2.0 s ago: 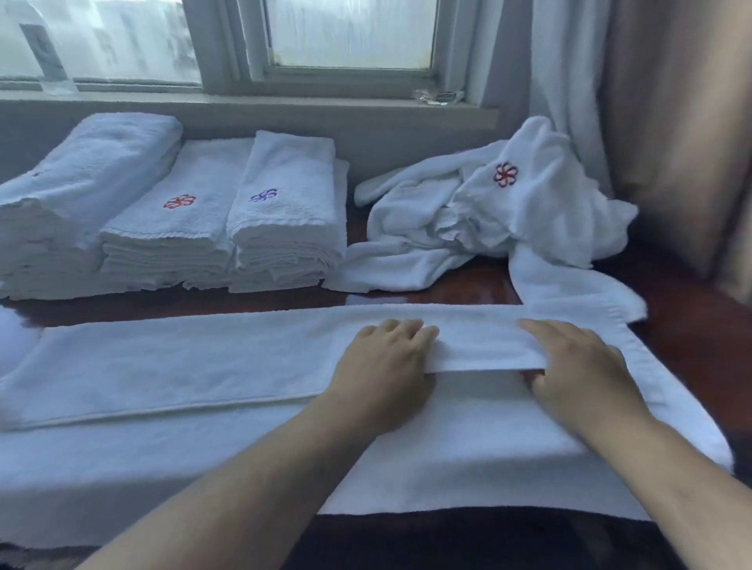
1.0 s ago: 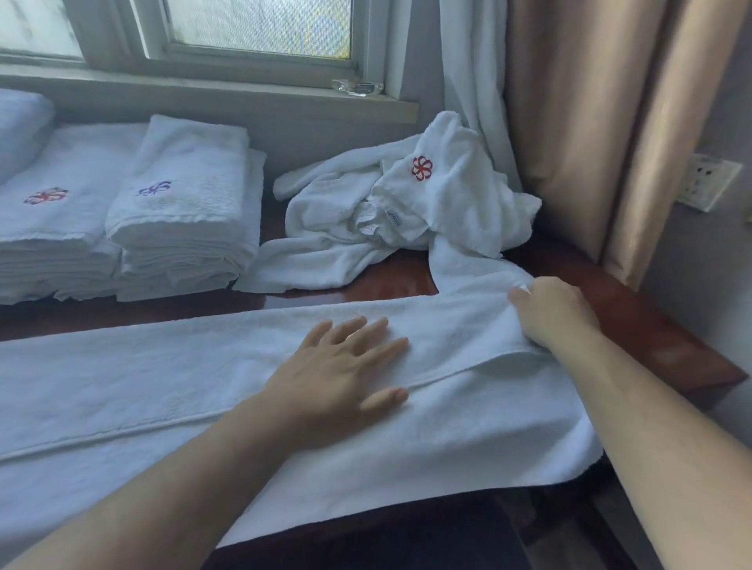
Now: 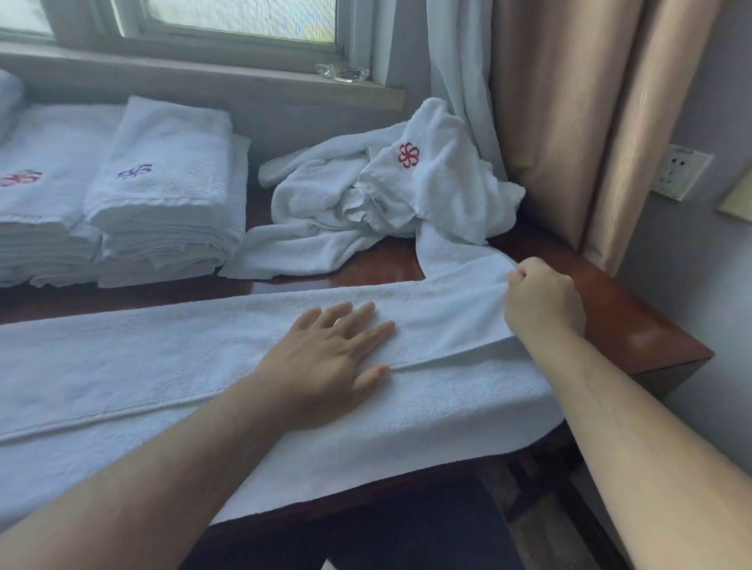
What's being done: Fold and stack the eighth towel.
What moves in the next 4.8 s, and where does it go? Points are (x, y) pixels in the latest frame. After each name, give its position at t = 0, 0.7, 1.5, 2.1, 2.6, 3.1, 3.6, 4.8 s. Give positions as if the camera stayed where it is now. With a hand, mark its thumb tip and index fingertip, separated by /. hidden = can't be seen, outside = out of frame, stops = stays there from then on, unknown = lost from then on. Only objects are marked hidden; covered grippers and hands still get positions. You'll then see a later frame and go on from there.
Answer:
white towel with red flower logo: (206, 376) (210, 374) (215, 371) (216, 397) (206, 410) (211, 394) (211, 344) (275, 345)
left hand: (389, 363)/(395, 312) (388, 362)/(392, 310) (389, 368)/(398, 318) (393, 396)/(384, 379) (398, 470)/(383, 421) (399, 387)/(385, 395) (347, 280)/(358, 287) (270, 346)/(262, 295)
right hand: (522, 270)/(518, 282) (507, 265)/(508, 279) (455, 286)/(457, 287) (434, 432)/(448, 386) (461, 428)/(459, 407) (462, 347)/(462, 339) (526, 311)/(526, 296) (314, 340)/(330, 328)

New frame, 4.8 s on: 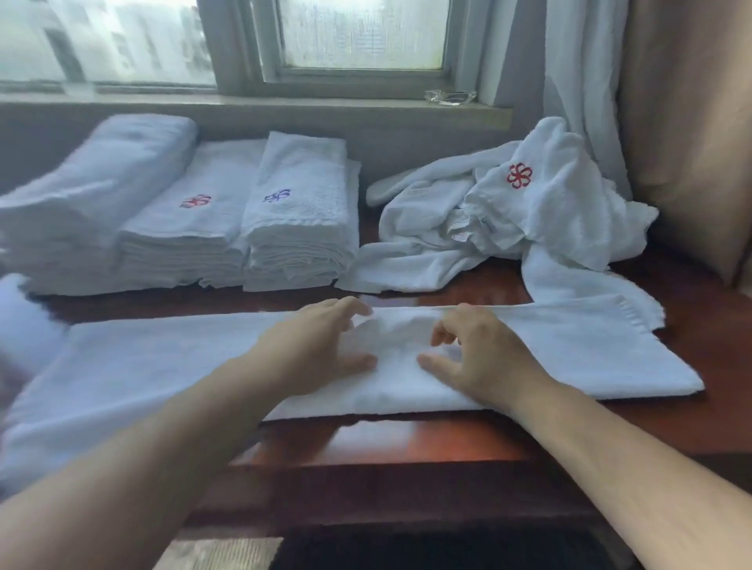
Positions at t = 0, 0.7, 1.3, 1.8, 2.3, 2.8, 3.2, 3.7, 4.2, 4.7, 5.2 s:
white towel with red flower logo: (382, 358) (364, 364) (349, 342) (345, 328) (339, 330) (344, 318) (353, 327) (338, 369) (333, 361) (374, 345) (368, 346)
left hand: (379, 359)/(372, 311) (81, 385)/(103, 396) (60, 457)/(87, 377) (57, 368)/(63, 393) (12, 360)/(12, 388) (15, 381)/(9, 360) (23, 387)/(40, 347) (267, 315)/(264, 314) (278, 306)/(264, 310) (104, 341)/(57, 313) (91, 363)/(33, 374)
right hand: (418, 358)/(435, 348) (171, 420)/(173, 415) (153, 338)/(174, 327) (130, 321)/(123, 321) (104, 292)/(151, 315) (112, 312)/(131, 318) (185, 325)/(210, 318) (350, 309)/(357, 317) (350, 303)/(360, 306) (235, 345)/(243, 353) (235, 347)/(242, 357)

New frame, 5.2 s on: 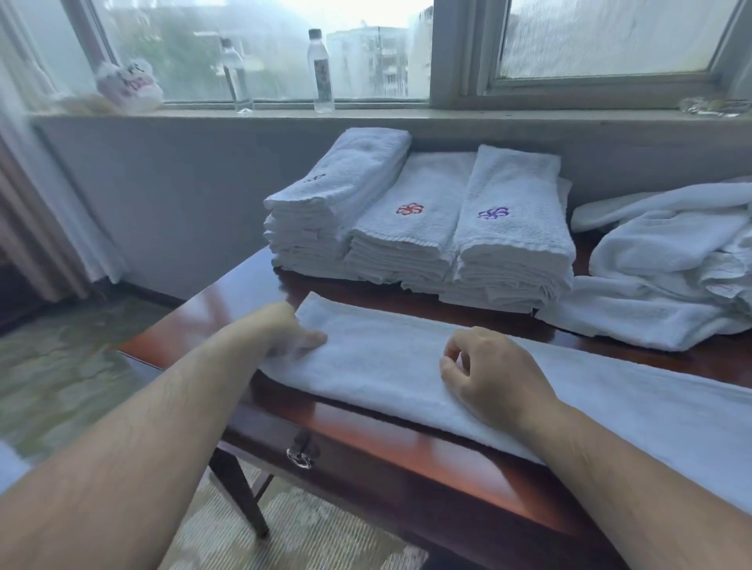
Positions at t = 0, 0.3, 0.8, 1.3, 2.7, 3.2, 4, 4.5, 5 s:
white towel with red flower logo: (576, 394) (581, 387) (601, 438) (704, 446) outside outside outside (652, 399) (480, 308)
left hand: (323, 335)/(287, 333) (317, 308)/(306, 307) (566, 301)/(522, 239) (636, 325)/(653, 319) outside/(745, 387) (692, 411)/(676, 366) (605, 359)/(587, 350) (595, 217)/(588, 178) (448, 185)/(441, 194)
right hand: (446, 357)/(453, 370) (449, 360)/(453, 372) (605, 273)/(508, 323) (676, 389)/(647, 388) outside outside (720, 412)/outside (594, 287)/(578, 261) (522, 149)/(512, 151)

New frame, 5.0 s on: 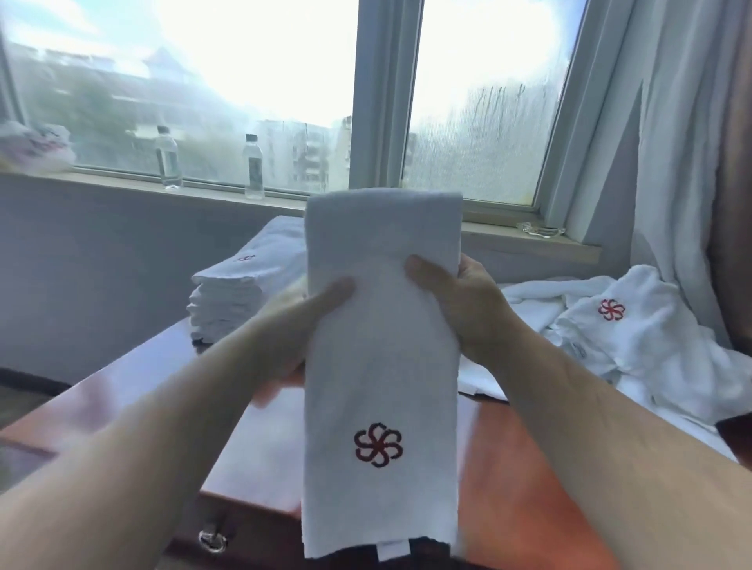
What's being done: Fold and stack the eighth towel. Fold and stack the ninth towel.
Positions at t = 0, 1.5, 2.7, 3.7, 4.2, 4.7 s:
white towel with red flower logo: (381, 370) (342, 287) (340, 284) (423, 259) stops
left hand: (359, 285)/(355, 285) (304, 278)/(287, 266) (339, 292)/(311, 273) (433, 354)/(425, 322) (546, 384)/(539, 359) (546, 363)/(548, 357)
right hand: (406, 263)/(402, 261) (364, 248)/(364, 254) (338, 265)/(351, 254) (499, 361)/(498, 352) (597, 378)/(592, 386) (605, 344)/(602, 371)

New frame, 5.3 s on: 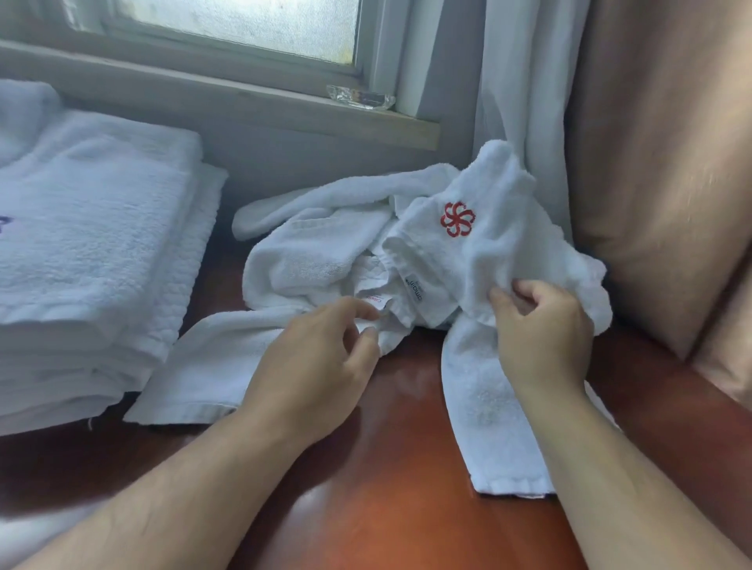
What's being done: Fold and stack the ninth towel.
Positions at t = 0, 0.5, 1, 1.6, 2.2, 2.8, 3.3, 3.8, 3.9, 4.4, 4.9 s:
white towel with red flower logo: (482, 241) (403, 285) (431, 351) (396, 376) (363, 379) outside outside (157, 526) (152, 553) outside outside
left hand: (372, 328)/(381, 316) (296, 243)/(369, 264) (416, 350)/(446, 378) (332, 295)/(326, 253) (321, 315)/(315, 284) unknown
right hand: (499, 288)/(515, 279) (433, 317)/(414, 320) (470, 271)/(439, 281) (408, 394)/(371, 366) (394, 372)/(423, 394) outside outside (241, 472)/(254, 432) outside/(207, 546) outside outside

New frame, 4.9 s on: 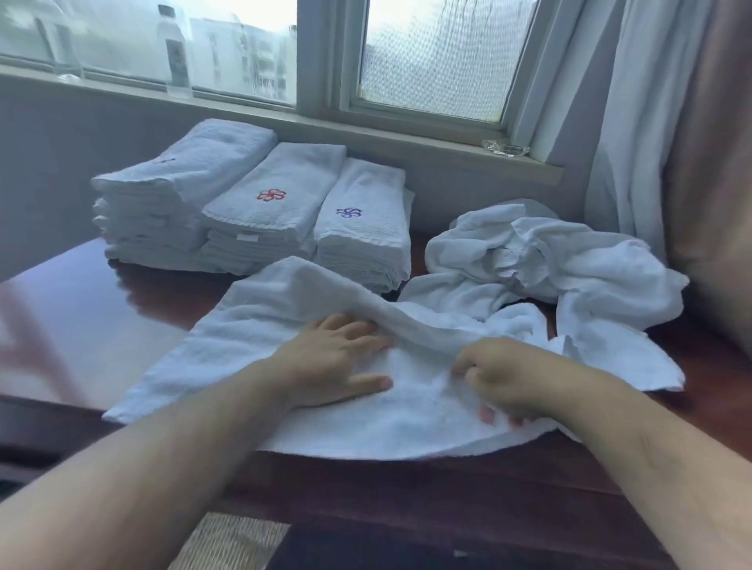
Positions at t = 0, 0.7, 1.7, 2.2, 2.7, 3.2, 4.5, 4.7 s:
white towel with red flower logo: (394, 364) (407, 341) (392, 351) (385, 361) (381, 369) (393, 370) (394, 360) (395, 359)
left hand: (389, 380)/(392, 335) (388, 402)/(400, 334) (479, 390)/(462, 327) (499, 376)/(483, 331) (495, 391)/(485, 346) (463, 307)/(453, 313) (477, 339)/(470, 322) (478, 340)/(472, 322)
right hand: (474, 372)/(460, 390) (500, 345)/(499, 302) (527, 318)/(527, 264) (533, 340)/(539, 355) (521, 342)/(543, 355) (568, 307)/(551, 325) (584, 352)/(614, 361) (631, 343)/(643, 339)

